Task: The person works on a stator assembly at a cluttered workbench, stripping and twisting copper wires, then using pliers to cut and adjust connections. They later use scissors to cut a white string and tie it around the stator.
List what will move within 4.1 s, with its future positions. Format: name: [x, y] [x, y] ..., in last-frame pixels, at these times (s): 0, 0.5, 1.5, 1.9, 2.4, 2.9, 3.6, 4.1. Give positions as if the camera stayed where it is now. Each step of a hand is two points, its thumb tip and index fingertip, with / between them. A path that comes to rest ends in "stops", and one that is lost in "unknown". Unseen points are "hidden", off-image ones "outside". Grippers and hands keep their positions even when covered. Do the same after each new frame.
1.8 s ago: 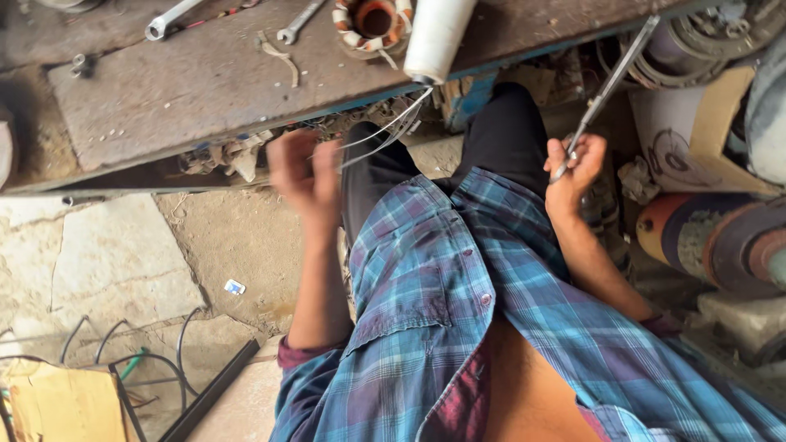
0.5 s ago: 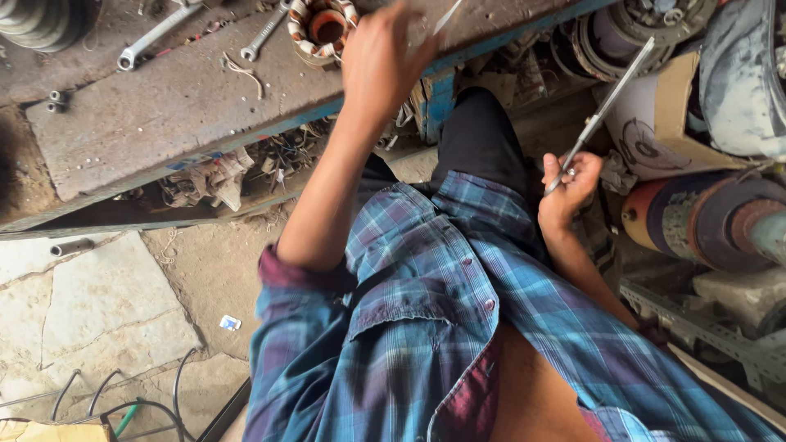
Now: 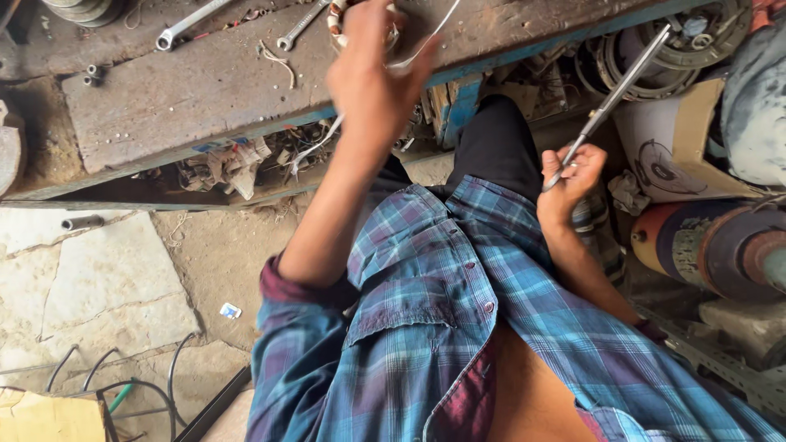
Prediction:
large metal scissors: [598, 113] [600, 138] [494, 84] [486, 43] [512, 70] [543, 54] [501, 12] [497, 20]
white string: [420, 52] [429, 37] [449, 3] [436, 12] outside [280, 20] [376, 68] [361, 84]
right hand: [545, 151]/[572, 150] [545, 172]/[579, 167] [499, 148]/[505, 121] [492, 110]/[496, 86] [525, 131]/[523, 98] [542, 124]/[541, 84] [511, 78]/[492, 66] [506, 72]/[503, 70]

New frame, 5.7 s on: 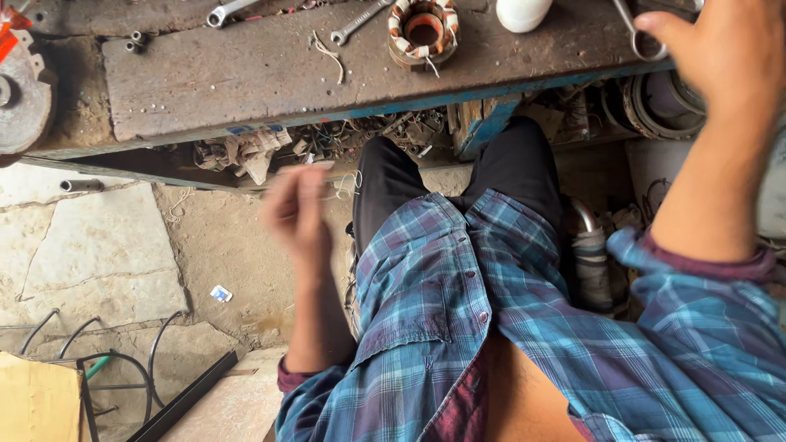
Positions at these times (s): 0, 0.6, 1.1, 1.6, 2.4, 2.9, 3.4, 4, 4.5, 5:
white string: [341, 184] [410, 202] [473, 171] [532, 145] [482, 169] [493, 177] [475, 154] [447, 158] [468, 197] [479, 171]
left hand: [318, 176]/[325, 170] [482, 206]/[480, 200] [425, 180]/[421, 181] [316, 167]/[307, 196] [426, 189]/[419, 194] [405, 192]/[394, 205] [372, 172]/[363, 196] [385, 165]/[380, 172] [474, 167]/[474, 170] [480, 158]/[476, 156]
right hand: [628, 42]/[655, 17] [491, 178]/[484, 174] [517, 166]/[512, 170] [753, 101]/[739, 104] [543, 148]/[538, 165] [520, 145]/[528, 136] unknown

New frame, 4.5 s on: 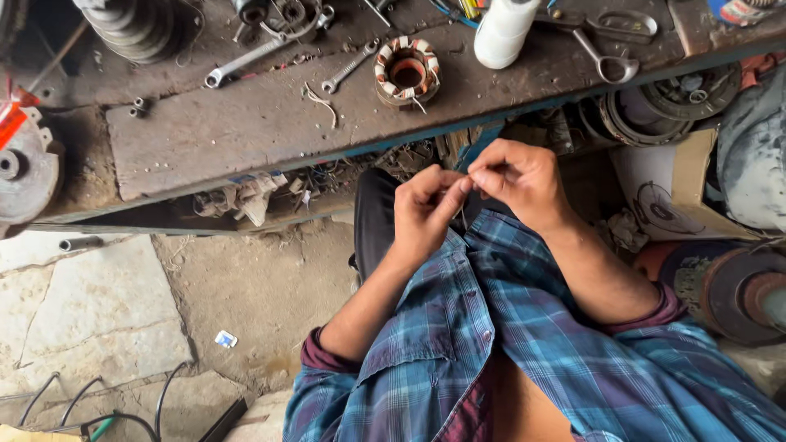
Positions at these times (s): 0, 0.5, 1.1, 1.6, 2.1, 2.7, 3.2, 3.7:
white string: [465, 211] [473, 186] [462, 183] [474, 180] [461, 188] [515, 159] [498, 162] [474, 176]
left hand: [467, 183]/[468, 186] [471, 175]/[468, 173] [454, 167]/[455, 167] [436, 172]/[430, 145] [458, 196]/[440, 153] [449, 192]/[437, 156] [449, 191]/[444, 173] [434, 190]/[436, 177]
right hand: [479, 178]/[477, 175] [482, 165]/[481, 162] [469, 167]/[470, 165] [497, 145]/[495, 148] [481, 162]/[479, 166] [470, 183]/[459, 180] [468, 195]/[459, 185] [473, 200]/[480, 204]

